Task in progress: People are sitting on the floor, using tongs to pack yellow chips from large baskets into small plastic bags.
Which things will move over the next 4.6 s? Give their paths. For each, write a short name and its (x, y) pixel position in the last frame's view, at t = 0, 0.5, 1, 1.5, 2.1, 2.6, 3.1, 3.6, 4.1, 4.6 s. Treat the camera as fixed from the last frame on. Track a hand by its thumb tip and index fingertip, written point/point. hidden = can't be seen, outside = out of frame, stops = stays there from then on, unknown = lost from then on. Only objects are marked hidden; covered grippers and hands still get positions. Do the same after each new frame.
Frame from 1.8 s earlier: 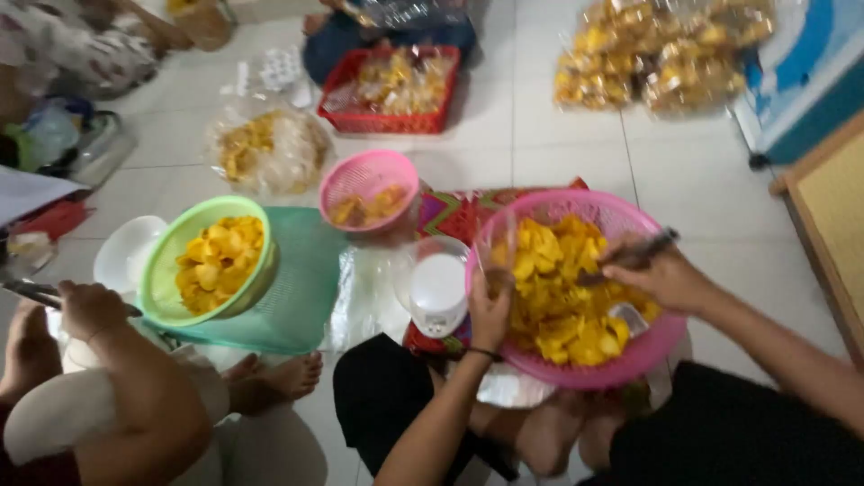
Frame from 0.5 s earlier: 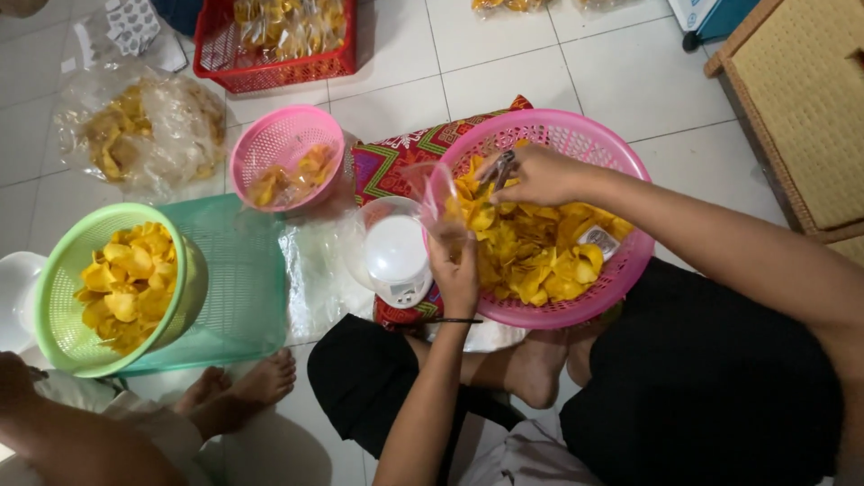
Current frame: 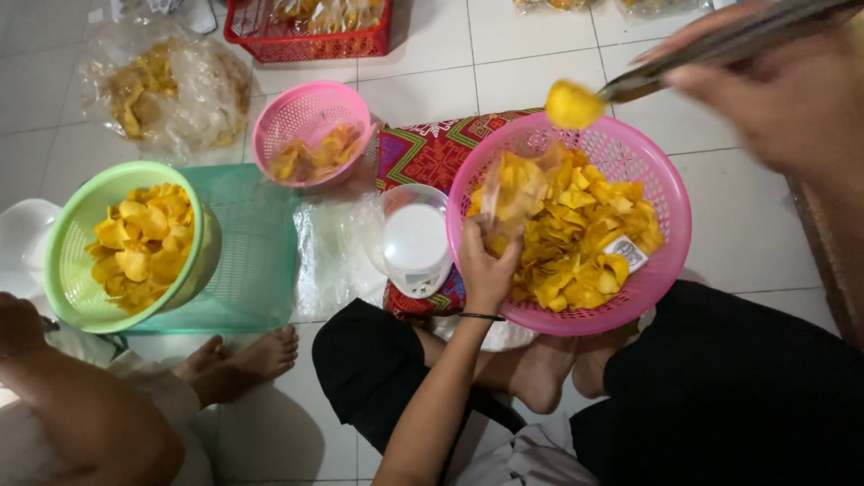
metal tongs: (729, 43) (717, 120) (685, 14) (591, 136) (596, 106) (762, 38) (643, 106) (614, 122) (646, 130) (632, 146)
small clear plastic bag of chips: (510, 196) (518, 195) (498, 207) (474, 232) (503, 197) (523, 194) (521, 197) (519, 201) (529, 195) (541, 204)
left hand: (518, 234)/(494, 225) (524, 233)/(495, 224) (505, 242)/(491, 231) (491, 234)/(465, 212) (525, 233)/(491, 213) (532, 233)/(489, 204) (534, 235)/(492, 204) (534, 236)/(489, 203) (533, 235)/(495, 208) (530, 242)/(512, 217)
right hand: (678, 64)/(665, 48) (653, 170)/(634, 118) (693, 33)/(703, 7) (584, 166)/(573, 127) (584, 133)/(590, 124) (732, 50)/(744, 13) (591, 152)/(589, 121) (584, 175)/(573, 135) (604, 180)/(602, 139) (608, 205)/(583, 149)

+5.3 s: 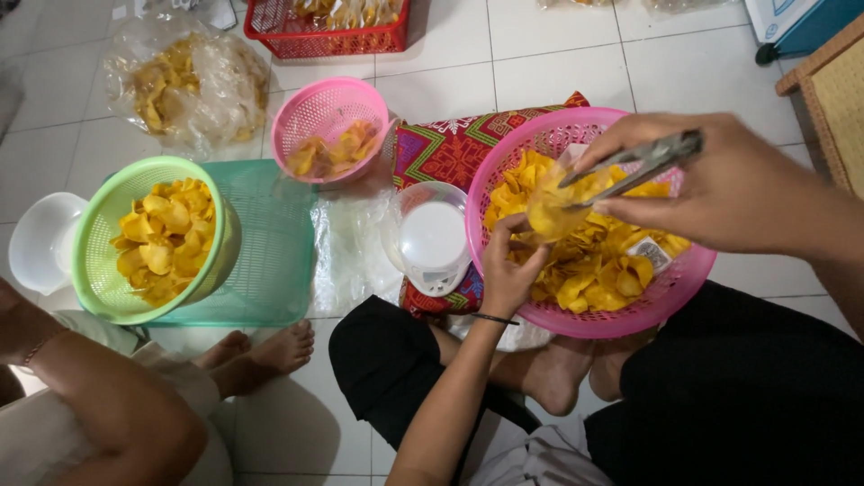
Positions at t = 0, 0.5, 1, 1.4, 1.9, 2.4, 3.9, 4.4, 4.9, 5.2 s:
metal tongs: (635, 166) (655, 145) (680, 133) (684, 118) (648, 127) (666, 119) (650, 143) (612, 174) (614, 198) (608, 206)
small clear plastic bag of chips: (555, 205) (554, 199) (560, 195) (574, 163) (551, 199) (564, 191) (423, 198) (434, 211) stops
left hand: (546, 247)/(528, 218) (546, 249)/(529, 218) (550, 244)/(520, 207) (553, 239)/(506, 195) (550, 247)/(519, 214) (530, 242)/(505, 215) (441, 225)/(406, 197) (408, 282)/(372, 273) (436, 286)/(415, 262) (434, 287)/(418, 261)
right hand: (620, 208)/(590, 167) (627, 197)/(600, 147) (654, 163)/(633, 118) (639, 133)/(642, 90) (640, 144)/(628, 85) (691, 126)/(665, 87) (655, 190)/(634, 103) (606, 195)/(593, 184) (599, 226)/(583, 195) (592, 230)/(577, 196)

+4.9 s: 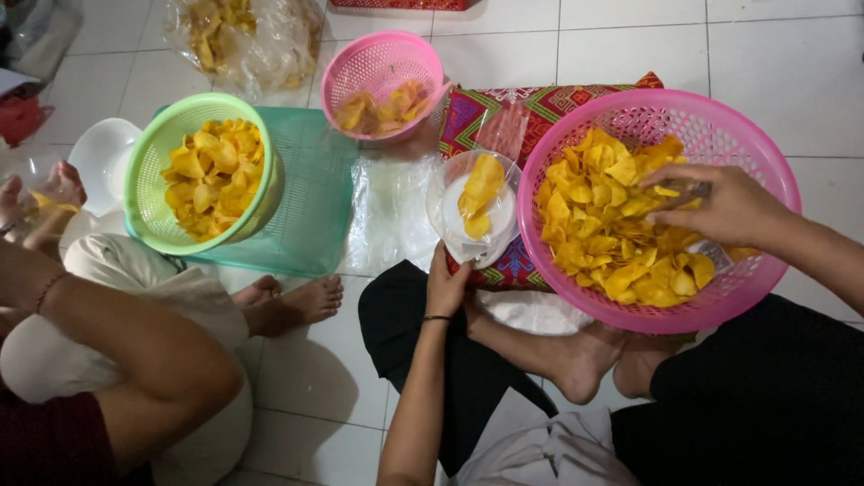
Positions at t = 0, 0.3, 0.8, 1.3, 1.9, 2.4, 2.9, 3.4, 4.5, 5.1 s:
metal tongs: (679, 197) (670, 205) (672, 197) (669, 196) (656, 196) (652, 197) (664, 193) (661, 190) (667, 200) (661, 194)
left hand: (469, 264)/(451, 237) (467, 265)/(453, 237) (465, 266)/(452, 237) (467, 265)/(453, 236) (481, 258)/(448, 233) (480, 260)/(447, 233) (463, 264)/(447, 232) (460, 263)/(448, 233) (466, 255)/(452, 221) (436, 252)/(420, 235)
right hand: (656, 226)/(645, 190) (649, 228)/(637, 190) (651, 218)/(642, 163) (652, 225)/(640, 175) (629, 230)/(630, 185) (626, 227)/(632, 191) (638, 226)/(628, 161) (634, 221)/(634, 169) (645, 225)/(633, 190) (635, 229)/(630, 165)

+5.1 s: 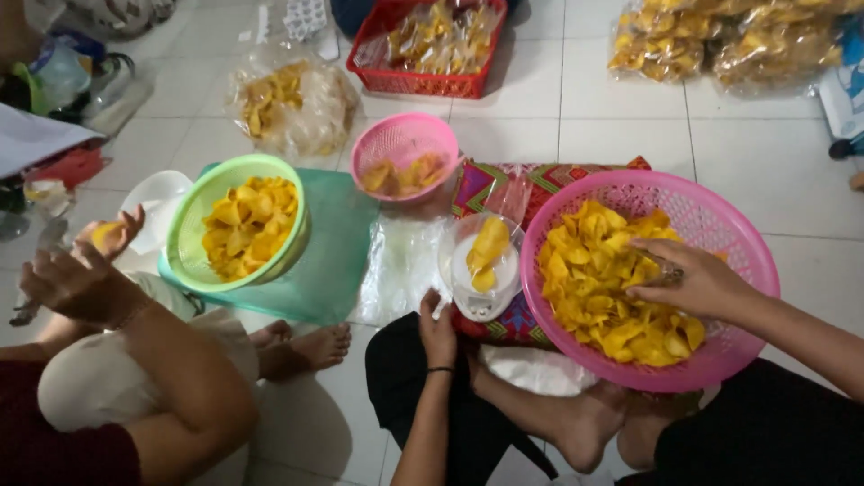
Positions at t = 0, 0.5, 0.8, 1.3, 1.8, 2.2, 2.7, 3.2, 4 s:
metal tongs: (657, 271) (659, 280) (656, 281) (716, 235) (688, 217) (676, 216) (733, 200) (711, 204) (785, 176)
small clear plastic bag of chips: (490, 244) (496, 240) (490, 243) (497, 228) (554, 253) (589, 258) (585, 252) (568, 262) (607, 260)
left hand: (448, 308)/(435, 291) (503, 193)/(505, 178) (532, 191)/(481, 171) (505, 243)/(482, 216) (592, 282)/(547, 244) (608, 296)/(576, 253) (596, 287)/(565, 245) (594, 288)/(562, 251) (604, 296)/(573, 254)
right hand: (634, 301)/(629, 244) (634, 306)/(627, 254) (636, 306)/(626, 249) (687, 253)/(713, 212) (657, 226)/(675, 204) (646, 230)/(649, 225) (712, 201)/(702, 196) (685, 213)/(690, 201) (751, 181)/(749, 175)

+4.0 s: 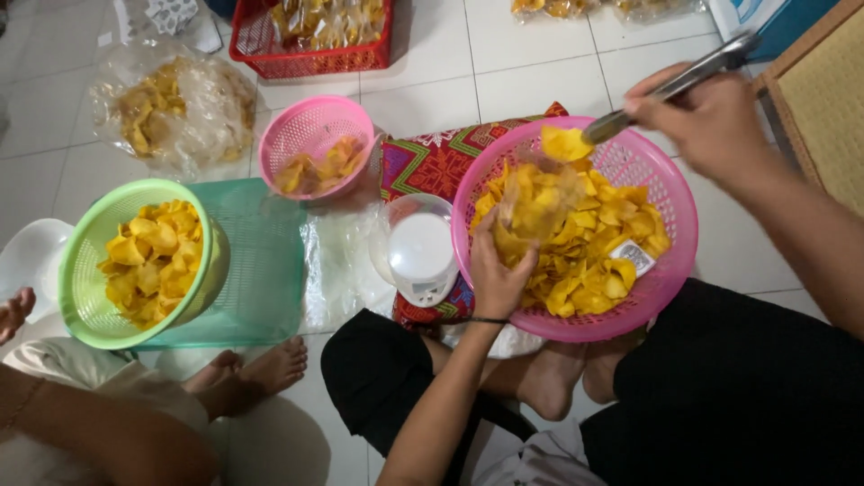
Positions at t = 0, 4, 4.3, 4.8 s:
metal tongs: (668, 89) (682, 103) (680, 104) (622, 174)
small clear plastic bag of chips: (529, 209) (336, 166) (331, 161) (340, 160)
left hand: (533, 247)/(495, 212) (287, 175)/(297, 165) (283, 157)/(285, 151) (514, 256)/(479, 132)
right hand: (639, 101)/(636, 95) (703, 99)/(694, 68) (698, 97)/(691, 70) (580, 229)/(563, 149)

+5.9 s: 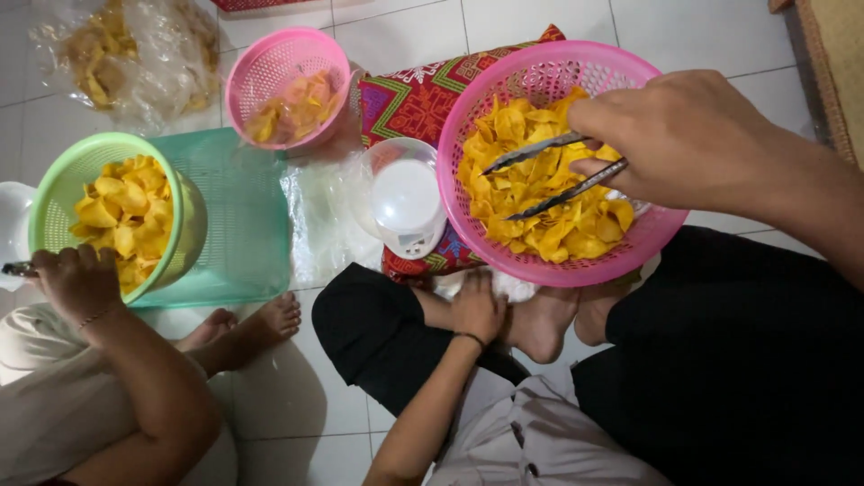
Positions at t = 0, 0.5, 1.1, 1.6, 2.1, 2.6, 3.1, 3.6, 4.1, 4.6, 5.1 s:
metal tongs: (560, 171) (568, 160) (600, 151) (572, 167) (484, 234) (468, 277) (483, 276) (590, 61) (641, 61) (571, 149) (567, 124)
empty small clear plastic bag: hidden hidden (487, 290) (465, 300) (473, 272) (487, 284) (495, 280) (503, 169) (565, 173) (549, 205) (560, 204)
left hand: (504, 297)/(484, 271) (494, 282)/(491, 281) (494, 297)/(488, 292) (449, 317)/(453, 313) (467, 265)/(461, 261) (439, 265)/(459, 238) (495, 305)/(480, 288) (510, 301)/(483, 271) (480, 284)/(477, 263) (518, 195)/(530, 182) (522, 206)/(523, 182)
right hand: (592, 161)/(603, 134) (595, 152)/(617, 129) (606, 131)/(636, 120) (587, 173)/(603, 177) (503, 256)/(485, 229) (502, 261)/(487, 256) (518, 260)/(494, 264) (541, 119)/(554, 125) (593, 127)/(578, 105) (583, 199)/(566, 181) (598, 165)/(578, 144)

